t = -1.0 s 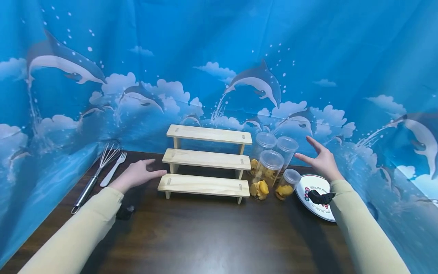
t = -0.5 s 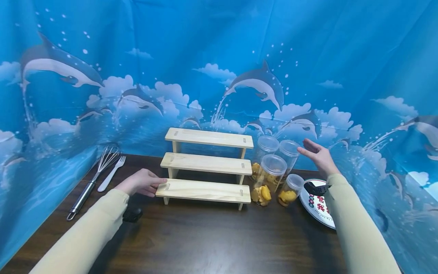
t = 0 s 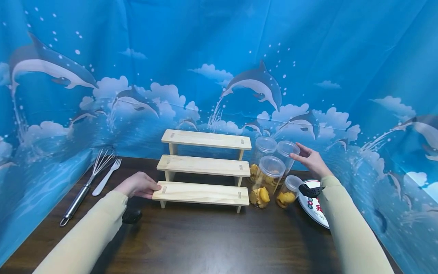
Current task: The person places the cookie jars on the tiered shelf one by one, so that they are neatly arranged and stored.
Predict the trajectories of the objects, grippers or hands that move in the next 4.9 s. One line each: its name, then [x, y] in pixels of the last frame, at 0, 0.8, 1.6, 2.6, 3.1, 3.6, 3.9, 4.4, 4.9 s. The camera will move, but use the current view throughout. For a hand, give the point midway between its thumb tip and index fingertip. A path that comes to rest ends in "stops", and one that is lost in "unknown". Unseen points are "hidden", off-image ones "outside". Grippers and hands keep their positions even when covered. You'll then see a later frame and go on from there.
tall clear jar of brown-striped cookies: [283, 161] [289, 154] [309, 132] [260, 115] [229, 112] [205, 111] [200, 112] stops
right hand: [289, 149] [297, 141] [318, 115] [265, 93] [232, 89] [206, 89] [198, 89] [195, 88] [216, 86]

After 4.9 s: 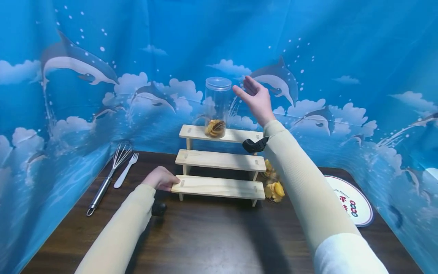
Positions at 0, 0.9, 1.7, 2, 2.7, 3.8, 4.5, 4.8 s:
tall clear jar of golden cookies: [274, 159] [274, 159] [274, 159] [274, 159] [277, 153] [288, 141] [293, 121] [283, 113]
right hand: [236, 82] [295, 109] [292, 140] [286, 143] [279, 143] [294, 130] [300, 105] [289, 95]

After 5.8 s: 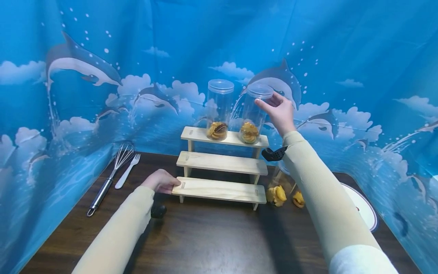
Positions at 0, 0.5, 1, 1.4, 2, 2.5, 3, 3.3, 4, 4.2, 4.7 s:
tall clear jar of yellow cookies: [283, 183] [283, 183] [283, 183] [283, 183] [283, 183] [283, 183] [283, 183] [285, 180] [285, 179] [285, 179] [290, 178]
right hand: [258, 95] [256, 94] [261, 96] [273, 103] [295, 123] [297, 146] [295, 161] [291, 164] [290, 163] [290, 163] [296, 160]

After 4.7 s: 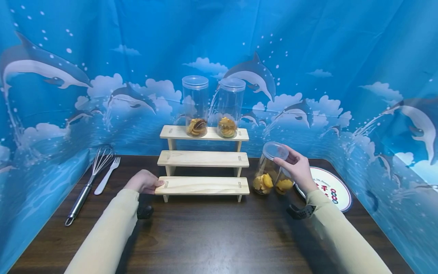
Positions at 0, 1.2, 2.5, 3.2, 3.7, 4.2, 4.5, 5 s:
tall clear jar of yellow cookies: [269, 168] [261, 145] [204, 137] [195, 136] stops
right hand: [274, 151] [269, 125] [204, 115] [195, 114] [193, 113] [195, 116] [202, 121] [230, 137]

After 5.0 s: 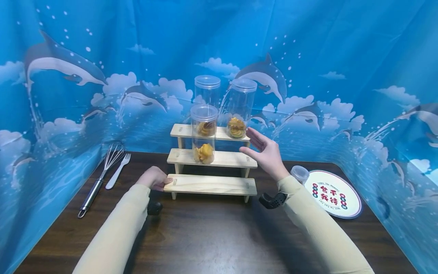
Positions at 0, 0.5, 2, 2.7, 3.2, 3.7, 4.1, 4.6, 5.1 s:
small clear cookie jar: [296, 180] [296, 180] [295, 181] [294, 180] [288, 167] [272, 157] [264, 150] [249, 148] [239, 145]
right hand: [240, 137] [268, 149] [298, 172] [296, 169] [291, 156] [274, 144] [266, 137] [251, 134] [242, 132]

